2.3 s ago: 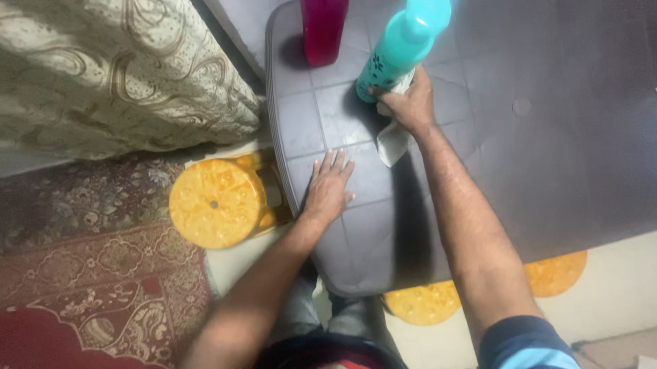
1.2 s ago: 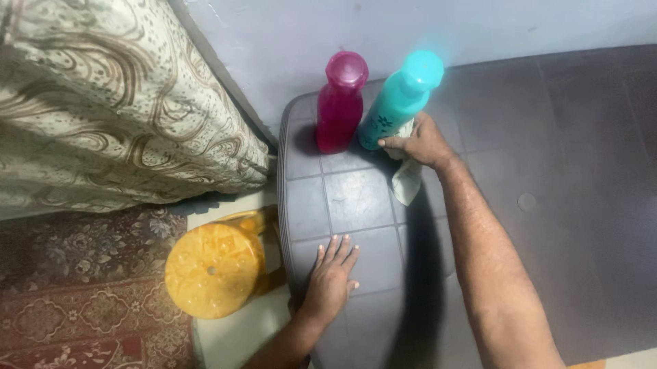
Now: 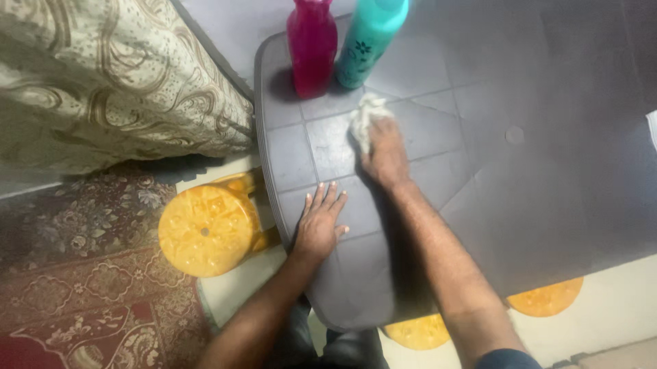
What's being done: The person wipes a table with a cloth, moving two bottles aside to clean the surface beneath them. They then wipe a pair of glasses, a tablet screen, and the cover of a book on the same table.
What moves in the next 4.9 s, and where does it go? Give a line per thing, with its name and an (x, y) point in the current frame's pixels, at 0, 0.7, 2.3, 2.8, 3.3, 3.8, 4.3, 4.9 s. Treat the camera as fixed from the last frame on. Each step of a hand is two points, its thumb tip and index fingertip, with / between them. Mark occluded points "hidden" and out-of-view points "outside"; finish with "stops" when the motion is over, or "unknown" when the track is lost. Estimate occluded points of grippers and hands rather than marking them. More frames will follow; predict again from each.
white cloth: (368, 116) (334, 184) (373, 224) (372, 224) (372, 224) (372, 224) (373, 223) (377, 218)
magenta water bottle: (312, 47) (312, 47) (312, 47) (312, 47) (312, 47) (303, 58) (326, 62) hidden
left hand: (347, 230)/(345, 191) (320, 223)/(321, 199) unknown
right hand: (364, 144)/(363, 124) (336, 213)/(337, 189) (361, 250)/(370, 234) (360, 248)/(369, 235) (359, 249)/(369, 234) (361, 250)/(369, 234) (360, 248)/(370, 234) (365, 245)/(372, 222)

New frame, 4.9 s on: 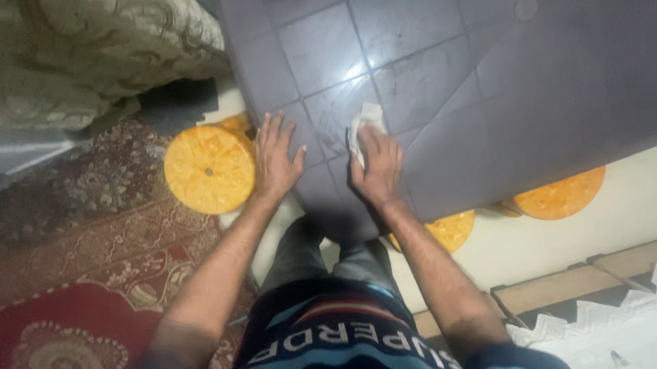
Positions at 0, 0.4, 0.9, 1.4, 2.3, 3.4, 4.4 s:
white cloth: (365, 125) (315, 176) (345, 177) (309, 172) (311, 223) (473, 173) (351, 215)
left hand: (303, 145)/(292, 118) (292, 179)/(292, 155) (300, 194)/(297, 162) (284, 190)/(291, 156) (295, 178)/(291, 160) (329, 214)/(319, 177) (328, 216)/(324, 175)
right hand: (357, 156)/(360, 130) (322, 210)/(311, 186) (338, 207)/(336, 184) (319, 204)/(306, 184) (321, 247)/(313, 233) (450, 194)/(458, 181) (367, 238)/(356, 226)

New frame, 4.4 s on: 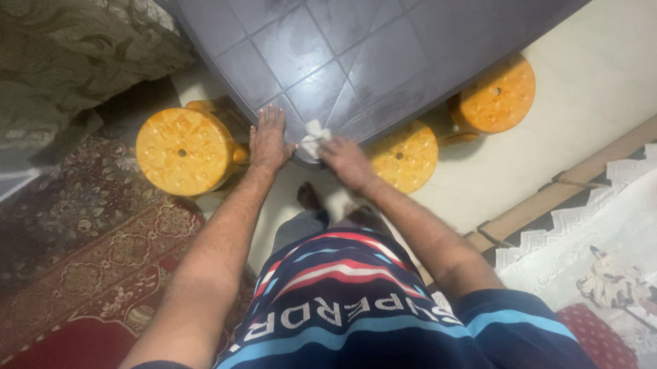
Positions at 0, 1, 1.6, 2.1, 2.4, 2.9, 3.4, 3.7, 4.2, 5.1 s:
white cloth: (315, 139) (449, 59) (467, 54) (389, 99) (470, 46) (478, 39) (448, 66) outside (456, 57) outside
left hand: (296, 147)/(282, 108) (358, 150)/(333, 113) (358, 151)/(332, 113) (357, 149)/(333, 113) (356, 150)/(334, 113) (403, 128)/(379, 102) (400, 126)/(375, 103) stops
right hand: (335, 160)/(322, 148) (443, 81)/(439, 73) (457, 85)/(454, 69) (401, 115)/(391, 104) (460, 63)/(456, 52) (484, 62)/(476, 48) (468, 83)/(457, 72) (550, 14)/(547, 2) (473, 73)/(463, 66) (490, 19)/(487, 5)

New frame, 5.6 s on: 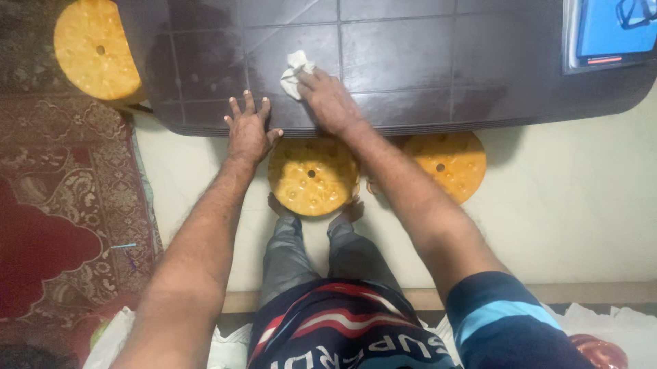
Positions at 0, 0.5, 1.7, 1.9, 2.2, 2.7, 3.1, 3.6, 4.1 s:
white cloth: (297, 74) (362, 26) (483, 25) (530, 77) (378, 113) (318, 133) (316, 161) (530, 129) (457, 127)
right hand: (319, 96)/(311, 86) (354, 54)/(353, 46) (467, 69)/(473, 39) (496, 103)/(510, 76) (391, 141)/(380, 124) (333, 156)/(319, 145) (336, 182)/(320, 170) (514, 140)/(522, 130) (452, 139)/(454, 134)

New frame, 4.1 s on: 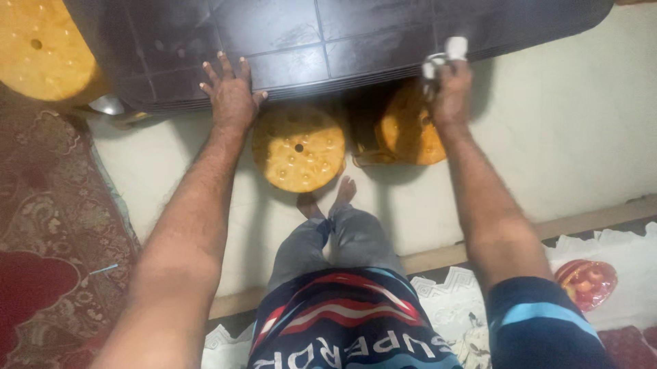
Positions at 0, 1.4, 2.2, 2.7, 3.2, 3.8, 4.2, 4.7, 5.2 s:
white cloth: (443, 59) (424, 64) (500, 46) (459, 44) (521, 39) (554, 14) (567, 11) outside outside
left hand: (265, 97)/(242, 59) (319, 101)/(315, 74) (325, 99)/(314, 71) (407, 74)/(398, 44) (397, 82)/(392, 44) (403, 82)/(396, 40) (474, 67)/(476, 31) (515, 62)/(507, 28) (512, 69)/(505, 29)
right hand: (440, 73)/(441, 68) (419, 71)/(422, 67) (500, 49)/(505, 46) (449, 63)/(451, 59) (502, 60)/(507, 48) (538, 30)/(547, 11) (555, 43)/(549, 23) outside outside

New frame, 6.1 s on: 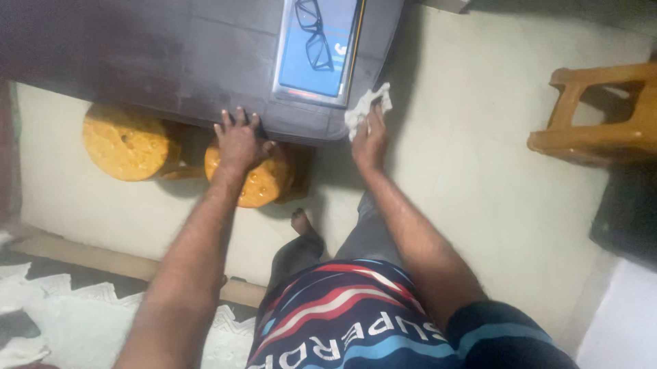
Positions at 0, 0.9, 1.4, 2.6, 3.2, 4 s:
white cloth: (368, 107) (386, 66) (377, 85) (400, 10) outside outside
left hand: (273, 149)/(256, 115) (312, 141)/(269, 118) (312, 142)/(269, 119) (361, 119)/(310, 115) (366, 112)/(325, 119) (367, 111)/(326, 117)
right hand: (364, 119)/(371, 104) (384, 79)/(391, 56) (376, 101)/(380, 80) (400, 31)/(405, 8) outside (406, 19)/outside

